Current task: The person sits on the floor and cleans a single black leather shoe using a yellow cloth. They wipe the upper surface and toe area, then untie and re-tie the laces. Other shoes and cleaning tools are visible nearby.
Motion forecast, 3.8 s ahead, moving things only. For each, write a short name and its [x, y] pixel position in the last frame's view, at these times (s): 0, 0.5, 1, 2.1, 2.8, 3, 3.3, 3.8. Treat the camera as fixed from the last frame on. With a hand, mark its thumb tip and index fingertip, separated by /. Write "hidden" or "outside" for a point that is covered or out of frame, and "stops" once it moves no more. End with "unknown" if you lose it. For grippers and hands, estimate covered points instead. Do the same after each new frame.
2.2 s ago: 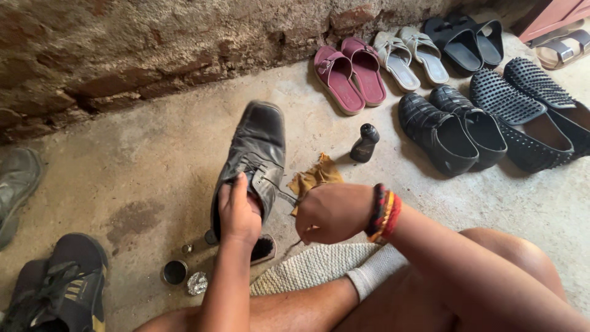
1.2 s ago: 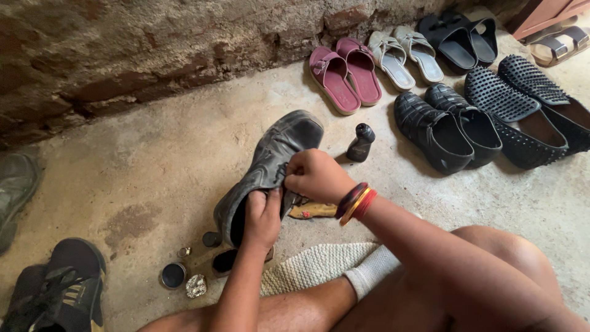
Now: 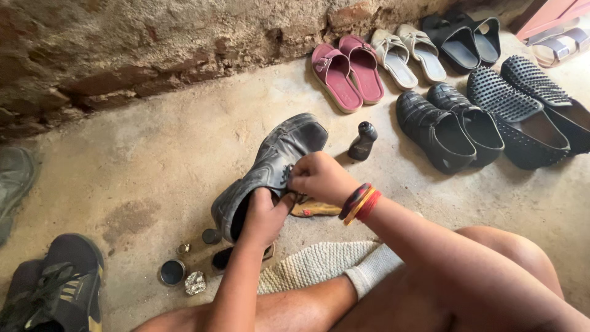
black leather lace-up shoe: [271, 172] [273, 173] [274, 174] [268, 173] [274, 174] [283, 175] [307, 194] [301, 188]
black shoelace: [289, 172] [297, 175] [300, 181] [288, 171] [291, 172] [291, 175] [298, 173] [303, 176]
left hand: [294, 196]/[290, 182] [296, 197]/[290, 185] [301, 197]/[293, 181] [292, 192]/[289, 184] [297, 197]/[291, 182] [295, 195]/[293, 194] [295, 194]/[293, 194] [297, 210]/[295, 182]
right hand: [293, 185]/[296, 185] [301, 170]/[302, 178] [297, 164]/[297, 161] [292, 189]/[294, 183] [295, 182]/[298, 177] [295, 181]/[301, 179] [303, 174]/[307, 175] [302, 175]/[308, 183]

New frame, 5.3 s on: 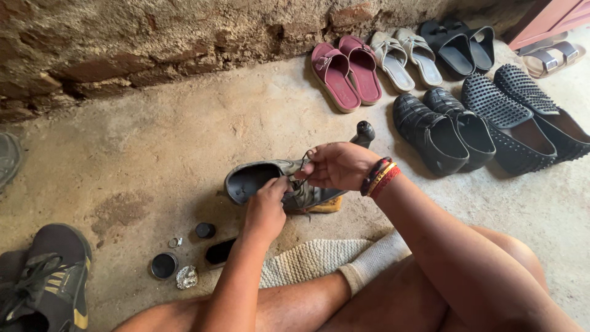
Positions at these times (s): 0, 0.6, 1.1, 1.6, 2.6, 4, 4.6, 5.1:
black leather lace-up shoe: [290, 186] [294, 189] [290, 192] [294, 194] [293, 196] [285, 179] [285, 176] [282, 169]
black shoelace: [303, 175] [307, 178] [301, 199] [305, 173] [305, 179] [288, 172] [285, 168] [277, 164]
left hand: [276, 197]/[287, 188] [280, 200]/[291, 192] [275, 205]/[290, 190] [276, 205]/[288, 196] [291, 196]/[293, 192] [280, 178]/[279, 174] [278, 177]/[277, 174] [277, 174]/[271, 169]
right hand: [317, 155]/[313, 158] [315, 158]/[319, 165] [312, 198]/[295, 196] [322, 150]/[319, 148] [304, 197]/[310, 196] [294, 189]/[303, 179] [287, 182]/[294, 185] [292, 184]/[296, 181]

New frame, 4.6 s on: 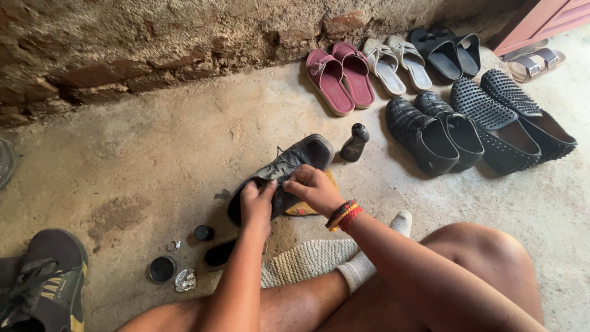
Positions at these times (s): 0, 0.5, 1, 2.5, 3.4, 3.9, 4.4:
black leather lace-up shoe: [280, 178] [278, 171] [278, 174] [274, 178] [270, 173] [264, 171] [248, 172]
black shoelace: [281, 171] [273, 166] [273, 168] [276, 171] [282, 191] [278, 196] [291, 211]
yellow cloth: [304, 205] [304, 205] [304, 205] [304, 205] [304, 205] [304, 205] [308, 187]
left hand: [273, 180]/[272, 176] [273, 176]/[267, 171] [273, 177]/[268, 183] [259, 185]/[257, 179] [257, 179]/[250, 174] [242, 175]/[240, 174] [232, 176]/[230, 174]
right hand: [283, 184]/[290, 187] [288, 186]/[292, 183] [276, 189]/[290, 188] [283, 184]/[290, 199] [294, 224]/[301, 212] [308, 262]/[315, 262] [333, 184]/[320, 177]

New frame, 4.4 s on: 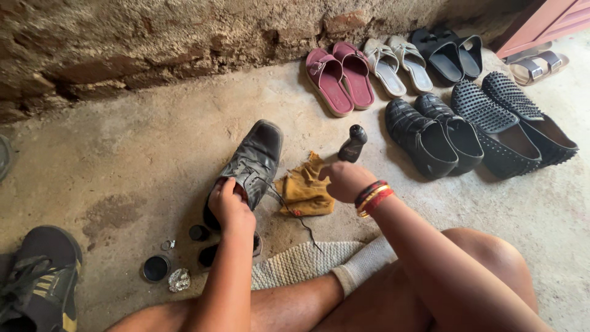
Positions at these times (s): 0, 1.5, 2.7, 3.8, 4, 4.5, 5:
black leather lace-up shoe: [247, 172] [264, 181] [268, 186] stops
black shoelace: [290, 211] [308, 219] [305, 219] stops
yellow cloth: [306, 189] [362, 211] stops
left hand: [231, 176]/[229, 173] [257, 187]/[253, 184] [262, 191]/[252, 192] [265, 195]/[257, 192] stops
right hand: [333, 185]/[319, 178] [285, 199]/[293, 203] [281, 180]/[287, 181] [283, 172]/[286, 174] [279, 177]/[279, 174] [285, 192]/[280, 180] [293, 181]/[286, 175]

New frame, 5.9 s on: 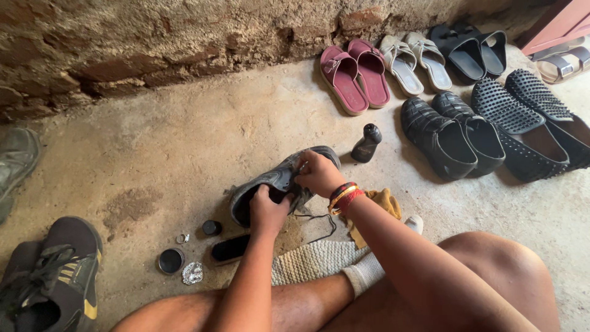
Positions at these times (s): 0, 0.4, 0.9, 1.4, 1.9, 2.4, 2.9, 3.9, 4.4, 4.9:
black leather lace-up shoe: [282, 184] [283, 181] [283, 183] [281, 182] [282, 182] [280, 178] [279, 179] [278, 182] [273, 193] [284, 181]
black shoelace: [318, 217] [316, 215] [317, 215] [316, 214] [319, 212] [298, 183] [294, 181] [318, 188] [331, 169] [346, 148]
left hand: [292, 194]/[277, 191] [291, 196]/[275, 184] [293, 201]/[276, 184] [295, 195]/[291, 193] [291, 193]/[284, 194] [280, 185]/[281, 184] [287, 195]/[283, 186] [300, 203]/[285, 192] [309, 206]/[296, 189] [303, 201]/[290, 184]
right hand: [299, 182]/[299, 170] [296, 184]/[296, 171] [294, 179]/[303, 170] [293, 181]/[301, 176] [302, 188]/[303, 182] [289, 191]/[293, 185] [291, 177]/[291, 179] [317, 166]/[318, 173] [292, 149]/[283, 140] [366, 142]/[359, 137]

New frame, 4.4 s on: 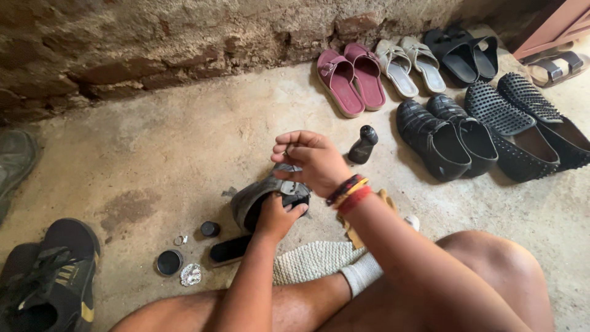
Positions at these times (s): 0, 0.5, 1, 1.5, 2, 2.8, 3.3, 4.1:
black leather lace-up shoe: [271, 194] [282, 182] [281, 181] [282, 182] [284, 186] [285, 182] stops
black shoelace: [328, 170] [343, 149] [371, 176] stops
left hand: [306, 207]/[294, 190] [301, 202]/[288, 185] [295, 196]/[290, 193] [288, 194]/[288, 192] [287, 195]/[283, 194] [274, 188]/[270, 191] [266, 192]/[265, 188] [264, 182]/[268, 184]
right hand: [289, 150]/[280, 141] [362, 143]/[355, 137] [296, 190]/[291, 184] [295, 191]/[295, 182] [313, 146]/[312, 155] [302, 184]/[306, 184] [303, 175]/[303, 180] [304, 175]/[306, 178]

